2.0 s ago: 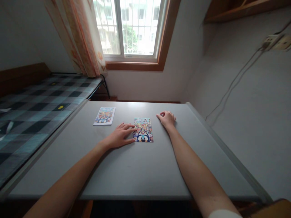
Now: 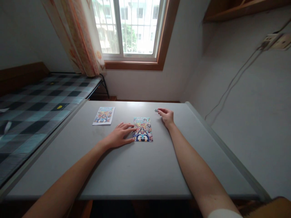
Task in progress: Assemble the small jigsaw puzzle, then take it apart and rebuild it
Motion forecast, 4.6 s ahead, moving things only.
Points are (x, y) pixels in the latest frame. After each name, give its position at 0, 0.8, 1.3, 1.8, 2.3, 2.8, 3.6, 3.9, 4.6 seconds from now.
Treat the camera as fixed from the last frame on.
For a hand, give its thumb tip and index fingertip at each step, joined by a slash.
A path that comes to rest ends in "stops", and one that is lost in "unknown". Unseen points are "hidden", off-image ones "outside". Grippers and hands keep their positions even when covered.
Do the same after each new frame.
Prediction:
small jigsaw piece: (156, 111) (153, 113) (149, 115) (146, 118) (145, 120) (146, 119) (146, 119) (146, 119) hidden
right hand: (157, 110)/(158, 109) (154, 111)/(153, 110) (150, 114)/(148, 112) (147, 119)/(144, 118) (146, 120)/(143, 120) (146, 119)/(145, 119) (147, 118)/(145, 119) (147, 118)/(145, 119) (145, 117)/(144, 115)

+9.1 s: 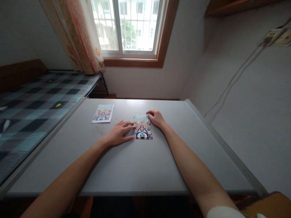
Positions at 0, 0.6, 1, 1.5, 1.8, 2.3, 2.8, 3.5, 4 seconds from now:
right hand: (149, 114)/(146, 115) (146, 117)/(145, 116) (146, 117)/(144, 117) (146, 117)/(144, 117) (146, 117)/(145, 117) (147, 117)/(145, 117) (147, 117)/(145, 117) (147, 117)/(145, 116) (144, 119)/(145, 117)

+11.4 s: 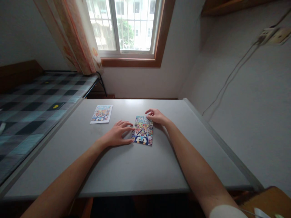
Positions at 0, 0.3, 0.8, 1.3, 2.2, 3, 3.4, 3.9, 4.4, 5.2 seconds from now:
small colorful cartoon jigsaw puzzle: (143, 130) (140, 128) (135, 133) (132, 132) (133, 132) (133, 135) (134, 134) (135, 133) (137, 132) (137, 131)
left hand: (133, 141)/(137, 130) (131, 126)/(128, 112) (129, 122)/(128, 114) (124, 120)/(126, 114) (125, 123)/(128, 115) (126, 121)/(129, 119) (126, 121)/(129, 119) (127, 121)/(131, 120) (128, 121)/(131, 120) (128, 124)/(129, 118)
right hand: (146, 118)/(145, 115) (142, 113)/(142, 109) (134, 117)/(133, 114) (133, 122)/(133, 119) (131, 120)/(134, 122) (129, 124)/(131, 126) (130, 123)/(130, 123) (131, 121)/(132, 123) (130, 123)/(130, 125) (133, 121)/(133, 123)

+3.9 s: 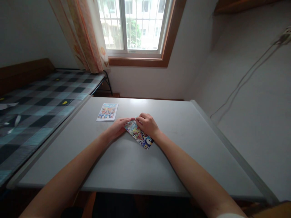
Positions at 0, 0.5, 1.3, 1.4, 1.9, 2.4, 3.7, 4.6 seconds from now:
small colorful cartoon jigsaw puzzle: (140, 133) (142, 131) (142, 131) (144, 130) (146, 131) stops
left hand: (133, 120)/(136, 119) (133, 121)/(137, 120) (134, 124)/(134, 117) (134, 125)/(136, 118) (138, 136)/(141, 128) (137, 134)/(140, 126) (137, 136)/(140, 128) (139, 137)/(141, 127)
right hand: (136, 120)/(137, 122) (135, 123)/(135, 124) (138, 120)/(138, 123) (141, 119)/(140, 122) (145, 117)/(145, 120) (144, 120)/(142, 118) (144, 122)/(143, 121) (142, 121)/(142, 122)

